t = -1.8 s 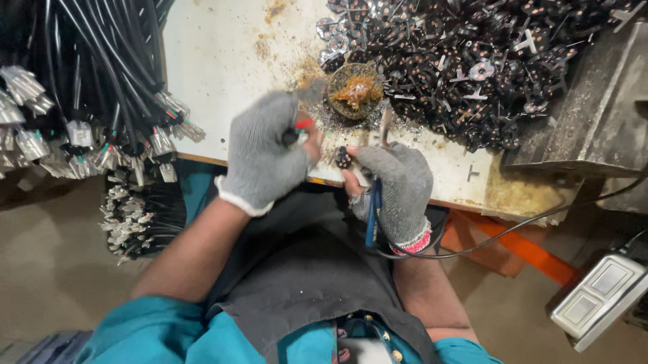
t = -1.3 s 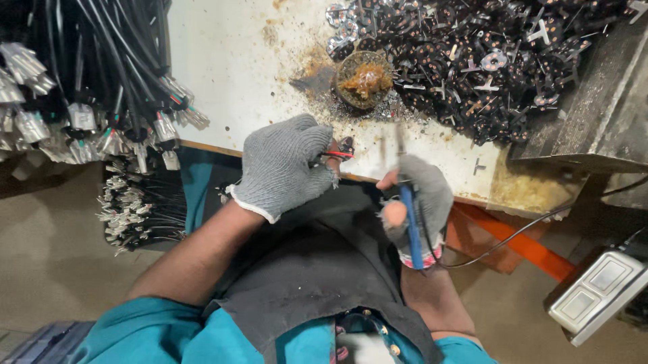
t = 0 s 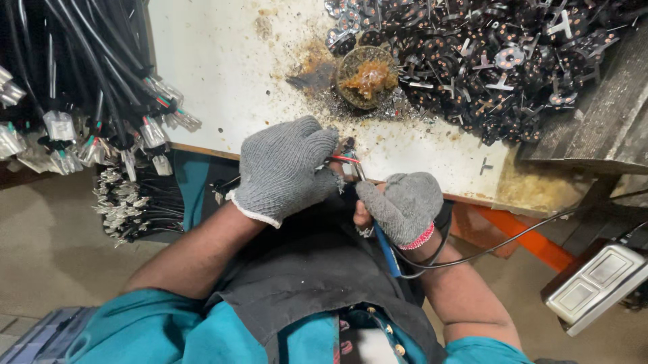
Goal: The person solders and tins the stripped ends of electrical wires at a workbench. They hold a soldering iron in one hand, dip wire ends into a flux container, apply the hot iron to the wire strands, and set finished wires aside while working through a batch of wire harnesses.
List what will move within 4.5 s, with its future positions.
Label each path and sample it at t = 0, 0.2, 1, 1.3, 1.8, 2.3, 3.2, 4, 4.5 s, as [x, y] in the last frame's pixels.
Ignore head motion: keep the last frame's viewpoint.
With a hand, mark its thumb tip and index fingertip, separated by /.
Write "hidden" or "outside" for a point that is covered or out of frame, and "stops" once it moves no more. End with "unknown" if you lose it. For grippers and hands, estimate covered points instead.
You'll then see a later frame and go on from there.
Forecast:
blue-handled soldering iron: [377, 222] [393, 223] [382, 221] [397, 212] [402, 198] [389, 221] [403, 173] [427, 181] [419, 185]
small black contact disc: [348, 149] [348, 148] [348, 148] [348, 148] [347, 151] [347, 148] [347, 151] [353, 144] [362, 148]
left hand: [334, 166]/[326, 153] [335, 167]/[326, 153] [334, 166]/[326, 152] [334, 165]/[325, 151] [333, 164]/[328, 149] [335, 167]/[329, 148] [335, 166]/[328, 150] [345, 167]/[336, 155] [344, 178]/[341, 166]
right hand: [360, 192]/[363, 204] [368, 204]/[370, 189] [365, 201]/[361, 191] [371, 194]/[385, 181] [379, 181]/[395, 153] [367, 205]/[370, 189] [379, 147]/[397, 131] [374, 165]/[421, 144] [363, 172]/[401, 158]

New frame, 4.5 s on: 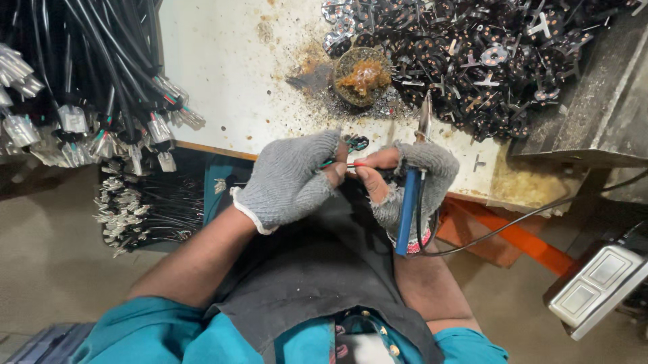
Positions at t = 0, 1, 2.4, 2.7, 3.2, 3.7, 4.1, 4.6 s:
blue-handled soldering iron: [414, 177] [416, 190] [409, 173] [410, 171] [414, 192] [387, 176] [384, 177] [392, 196]
black cable with red and green wires: [334, 164] [337, 161] [311, 78] [309, 83] [326, 192] [328, 165] [329, 162] [337, 157]
small black contact disc: [358, 143] [354, 134] [319, 33] [317, 35] [364, 170] [346, 155] stops
left hand: [341, 171]/[339, 160] [347, 181]/[338, 175] [335, 87]/[322, 82] [334, 90]/[321, 87] [336, 213]/[336, 207] [337, 168]/[328, 157] [337, 164]/[331, 156] [339, 160]/[338, 152]
right hand: [360, 166]/[397, 151] [361, 176]/[391, 173] [361, 155]/[367, 153] [363, 156]/[367, 153] [371, 176]/[376, 159] [346, 163]/[359, 144] [352, 164]/[358, 145] [355, 196]/[372, 164]

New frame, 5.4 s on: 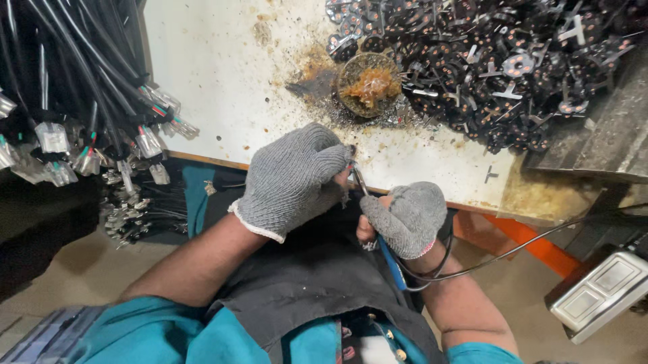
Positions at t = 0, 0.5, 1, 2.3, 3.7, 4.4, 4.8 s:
blue-handled soldering iron: [379, 227] [380, 226] [382, 228] [479, 175] [436, 195] [394, 177] [371, 176]
small black contact disc: [351, 154] [351, 157] [351, 157] [352, 169] stops
right hand: [362, 207]/[366, 224] [367, 202]/[373, 201] [366, 214]/[371, 210] [453, 150]/[500, 134] [406, 163]/[411, 164] [369, 158]/[379, 149] [348, 168]/[349, 151]

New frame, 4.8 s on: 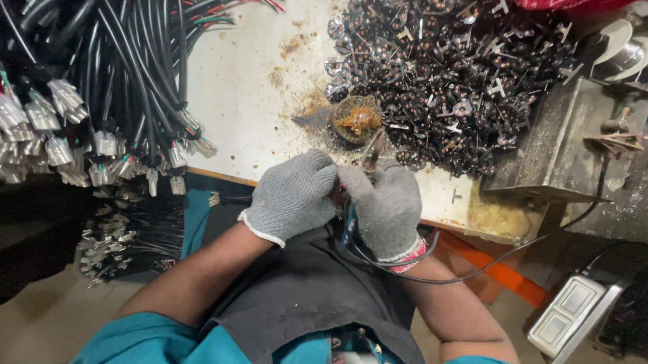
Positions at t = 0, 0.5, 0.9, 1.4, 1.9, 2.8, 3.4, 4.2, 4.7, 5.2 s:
blue-handled soldering iron: [359, 190] [380, 195] [390, 204] [407, 204] [386, 195] [375, 197] [374, 199] [418, 229] stops
black cable with red and green wires: [333, 190] [328, 187] [333, 190] [319, 187] hidden hidden hidden hidden hidden hidden
small black contact disc: [344, 186] [345, 185] [349, 188] [361, 172] hidden hidden hidden hidden hidden hidden
black cable with red and green wires: hidden hidden hidden hidden hidden hidden hidden [322, 231] [336, 220] [334, 222]
left hand: [333, 198]/[332, 182] [333, 190]/[330, 179] [340, 194]/[331, 187] [298, 198]/[306, 183] [477, 18]/outside [173, 92]/[133, 23] [128, 95]/[109, 45] [280, 263]/[306, 225] [338, 224]/[333, 217] [343, 232]/[332, 223]
right hand: [340, 184]/[342, 169] [354, 176]/[363, 176] [350, 198]/[364, 179] [359, 190]/[378, 171] [369, 183]/[385, 158] [345, 185]/[357, 168] [345, 185]/[358, 173] [372, 221]/[416, 203] [368, 227]/[404, 209] [366, 224]/[383, 214]

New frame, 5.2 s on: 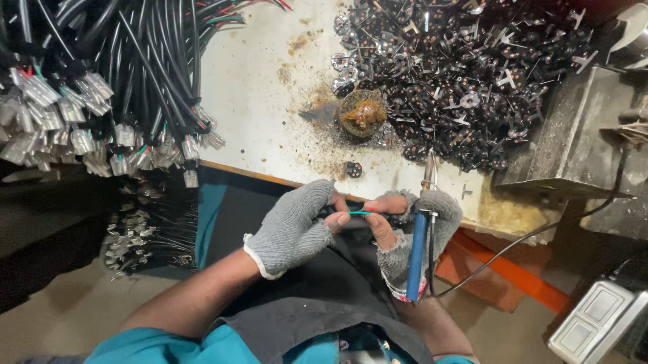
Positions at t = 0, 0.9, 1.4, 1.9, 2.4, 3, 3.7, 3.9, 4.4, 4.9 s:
blue-handled soldering iron: [422, 224] [414, 220] [411, 191] [415, 192] [412, 190] [414, 190] [413, 196] [412, 196] [400, 187] [388, 186]
black cable with red and green wires: [339, 212] [334, 227] [327, 180] [332, 182] [333, 184] [334, 186] [337, 188] [335, 187] [321, 119] [327, 121]
left hand: [347, 221]/[338, 214] [347, 245]/[348, 227] [347, 185]/[341, 175] [350, 190]/[343, 177] [355, 194]/[347, 179] [357, 194]/[345, 184] [353, 199]/[343, 187] [352, 197]/[340, 184] [346, 125]/[331, 125] [349, 128]/[335, 123]
right hand: [371, 215]/[388, 205] [367, 219]/[408, 189] [361, 193]/[406, 167] [362, 187]/[371, 181] [371, 191]/[394, 174] [365, 188]/[386, 173] [362, 193]/[379, 186] [361, 194]/[378, 182] [369, 169]/[377, 166] [359, 176]/[367, 162]

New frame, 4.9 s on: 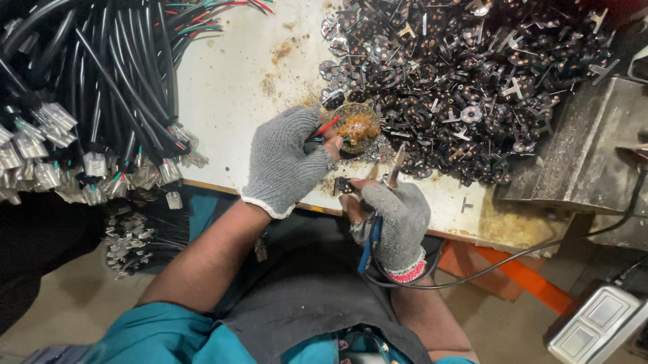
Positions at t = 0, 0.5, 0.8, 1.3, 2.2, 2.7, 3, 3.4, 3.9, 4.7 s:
blue-handled soldering iron: [381, 207] [375, 212] [404, 243] [383, 254] [378, 253] [375, 254] [375, 254] [387, 246] [390, 243] [413, 227]
black cable with red and green wires: [314, 138] [318, 186] [329, 197] [334, 198] [335, 198] [337, 200] [336, 199] [336, 199] [338, 197] [332, 193]
left hand: [338, 145]/[323, 140] [329, 194]/[319, 185] [332, 203]/[330, 192] [331, 202]/[326, 194] [335, 201]/[331, 191] [338, 206]/[332, 191] [338, 200]/[330, 193] stops
right hand: [350, 194]/[357, 182] [333, 207]/[352, 190] [382, 260]/[393, 211] [360, 238]/[367, 229] [357, 240]/[363, 225] [356, 252]/[357, 230] [355, 246]/[358, 232] [367, 231]/[377, 217] [361, 220]/[369, 207] [390, 237]/[409, 188]

